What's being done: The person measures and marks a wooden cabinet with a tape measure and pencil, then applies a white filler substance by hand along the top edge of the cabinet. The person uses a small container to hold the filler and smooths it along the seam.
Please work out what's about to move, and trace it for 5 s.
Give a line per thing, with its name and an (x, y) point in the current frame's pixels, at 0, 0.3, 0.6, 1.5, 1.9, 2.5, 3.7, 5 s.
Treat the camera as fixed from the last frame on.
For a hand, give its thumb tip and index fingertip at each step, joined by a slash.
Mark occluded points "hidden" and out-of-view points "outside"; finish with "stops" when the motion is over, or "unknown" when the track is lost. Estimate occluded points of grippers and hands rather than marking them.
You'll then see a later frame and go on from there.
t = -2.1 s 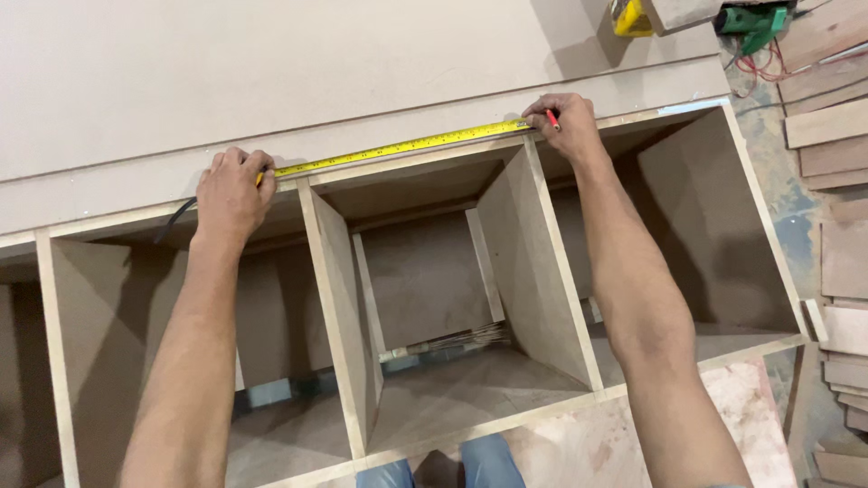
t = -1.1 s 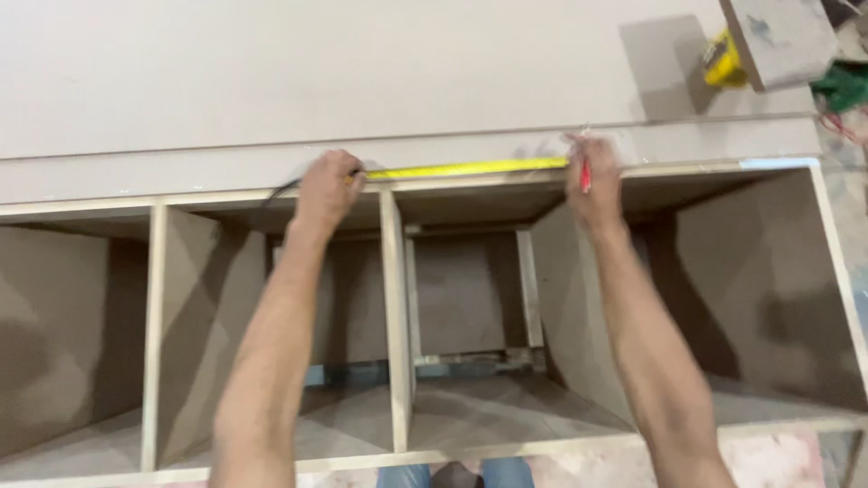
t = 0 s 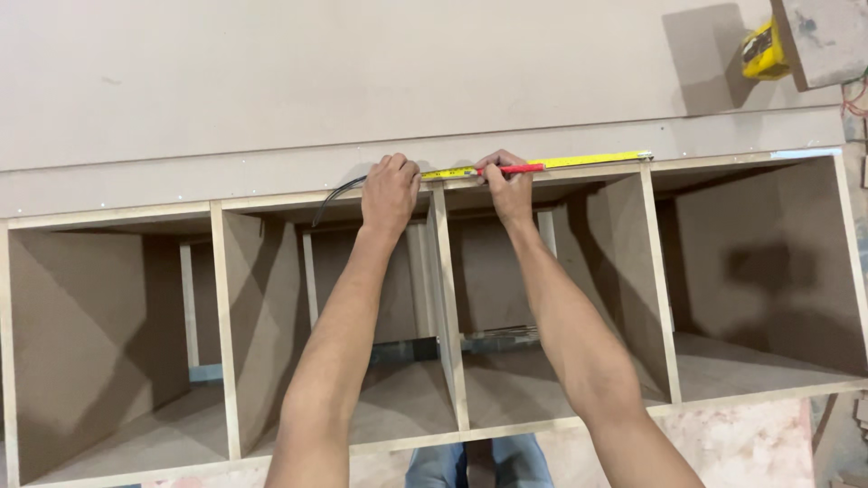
yellow and black tape measure: (406, 176) (404, 173) (405, 173) (428, 177) (423, 176) (421, 176) (430, 173) (399, 76)
red pencil: (510, 169) (506, 168) (506, 175) (514, 184) (519, 177) (517, 178) (518, 176) (500, 136)
left hand: (419, 175)/(416, 174) (416, 180)/(414, 177) (414, 176)/(411, 173) (426, 185)/(421, 183) (431, 180)/(428, 178) (430, 181)/(428, 178) (434, 174)/(432, 173) (390, 106)/(382, 71)
right hand: (488, 166)/(479, 168) (487, 172)/(478, 173) (484, 174)/(476, 171) (491, 180)/(484, 179) (497, 179)/(489, 176) (497, 178)/(488, 175) (501, 171)/(490, 170) (494, 133)/(502, 110)

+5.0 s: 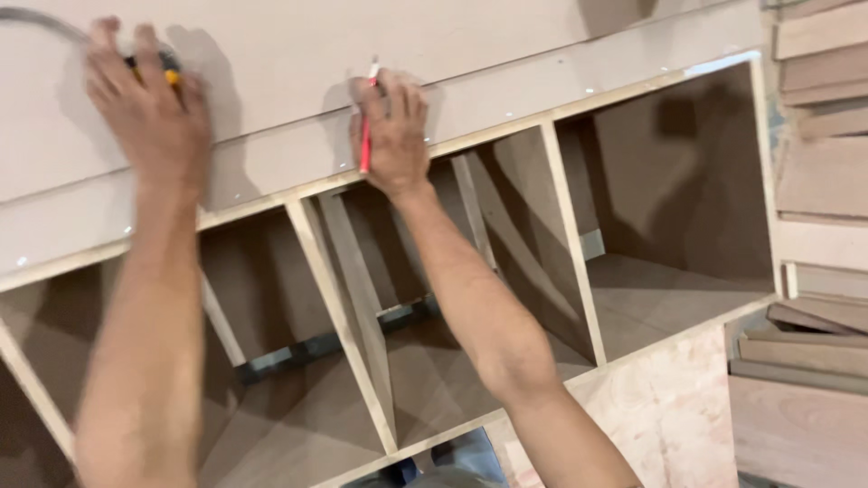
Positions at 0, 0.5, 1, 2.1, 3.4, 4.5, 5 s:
yellow and black tape measure: (157, 73) (141, 105) stops
red pencil: (368, 119) (402, 143) (359, 190) (364, 191) (362, 192) (362, 189) (191, 226)
left hand: (190, 89)/(148, 38) (152, 187)/(80, 152) (171, 201)/(112, 165) (186, 201)/(158, 179) (184, 204)/(157, 182) (175, 205)/(147, 185) (160, 221)/(113, 197)
right hand: (359, 115)/(361, 81) (387, 125)/(375, 97) (336, 195)/(327, 188) (340, 195)/(328, 191) (337, 196)/(324, 190) (337, 189)/(325, 185) (152, 218)/(138, 210)

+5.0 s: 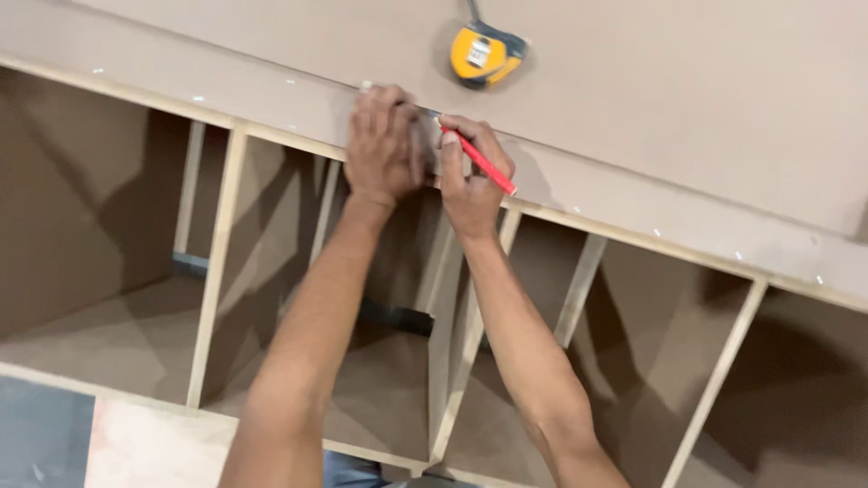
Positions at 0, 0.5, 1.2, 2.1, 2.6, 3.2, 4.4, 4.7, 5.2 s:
red pencil: (477, 159) (540, 118) (350, 137) (322, 137) (324, 136) (324, 140) (317, 137) (311, 135) (309, 133)
left hand: (420, 136)/(409, 98) (393, 136)/(396, 103) (205, 65)/(192, 48) (203, 71)/(193, 57) (200, 69)/(191, 59) (202, 72)/(192, 61) (197, 69)/(190, 59) (190, 67)/(182, 58) (154, 47)/(143, 33)
right hand: (456, 135)/(451, 122) (515, 106)/(501, 113) (328, 120)/(324, 116) (302, 128)/(292, 110) (302, 128)/(292, 113) (304, 131)/(293, 114) (299, 128)/(288, 109) (294, 123)/(281, 105) (289, 121)/(272, 109)

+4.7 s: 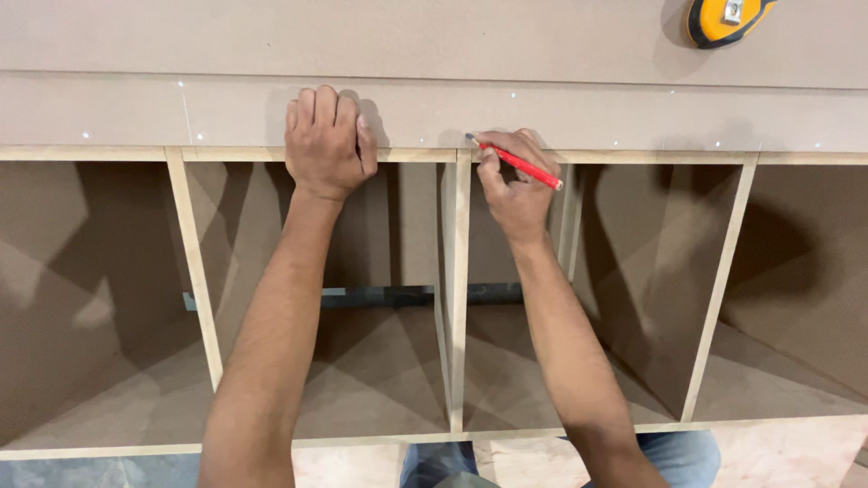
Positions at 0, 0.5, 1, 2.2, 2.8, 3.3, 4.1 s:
red pencil: (517, 163) (521, 163) (430, 247) (202, 228) (212, 213) (210, 215) (214, 209)
left hand: (367, 120)/(354, 111) (342, 113)/(326, 101) (307, 150)/(295, 130) (91, 203)/(1, 172) (89, 196)/(1, 163) stops
right hand: (491, 154)/(483, 140) (491, 154)/(478, 147) (399, 234)/(396, 224) (176, 213)/(157, 203) (187, 203)/(170, 197) stops

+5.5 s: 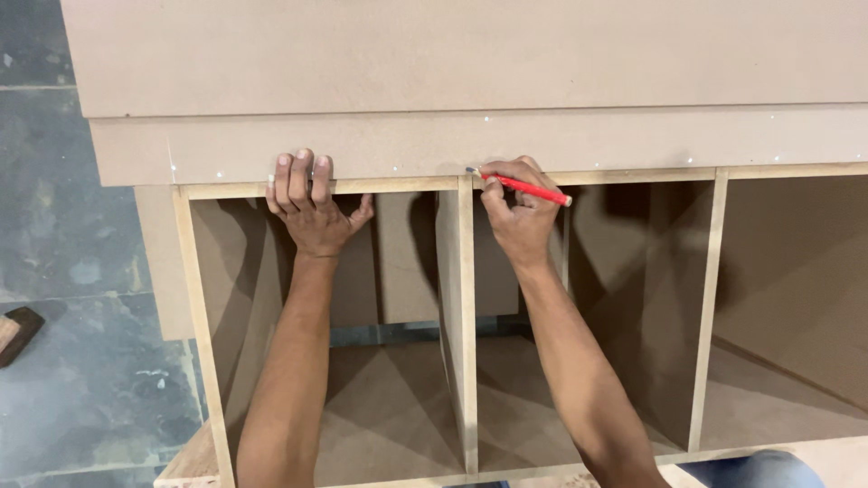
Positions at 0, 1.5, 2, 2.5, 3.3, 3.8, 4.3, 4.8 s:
red pencil: (522, 187) outside outside outside outside outside stops
left hand: (368, 189)/(324, 158) (636, 366)/(611, 330) (570, 346)/(557, 327) (566, 332)/(540, 308) outside outside outside outside
right hand: (492, 180)/(487, 169) (713, 403)/(715, 383) (795, 425)/(809, 412) outside outside outside outside outside

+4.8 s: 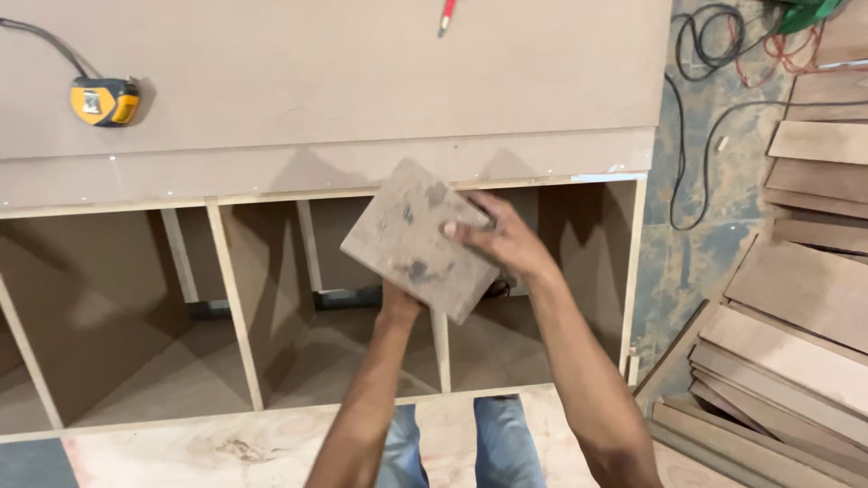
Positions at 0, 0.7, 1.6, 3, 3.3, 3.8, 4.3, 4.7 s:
yellow tub of white filler: hidden (446, 247) (499, 271) (527, 275) (523, 271) stops
small stained wooden board: (420, 240) (608, 106) (650, 131) stops
left hand: (442, 261)/(415, 228) (461, 258)/(417, 217) (496, 287)/(465, 244) (517, 297)/(485, 256) (516, 293)/(474, 252) stops
right hand: (448, 223)/(453, 187) (560, 137)/(606, 74) (538, 220)/(558, 174) (561, 212)/(604, 168) (579, 208)/(627, 170) (556, 214)/(593, 171) (576, 199)/(602, 161) (556, 201)/(577, 163)

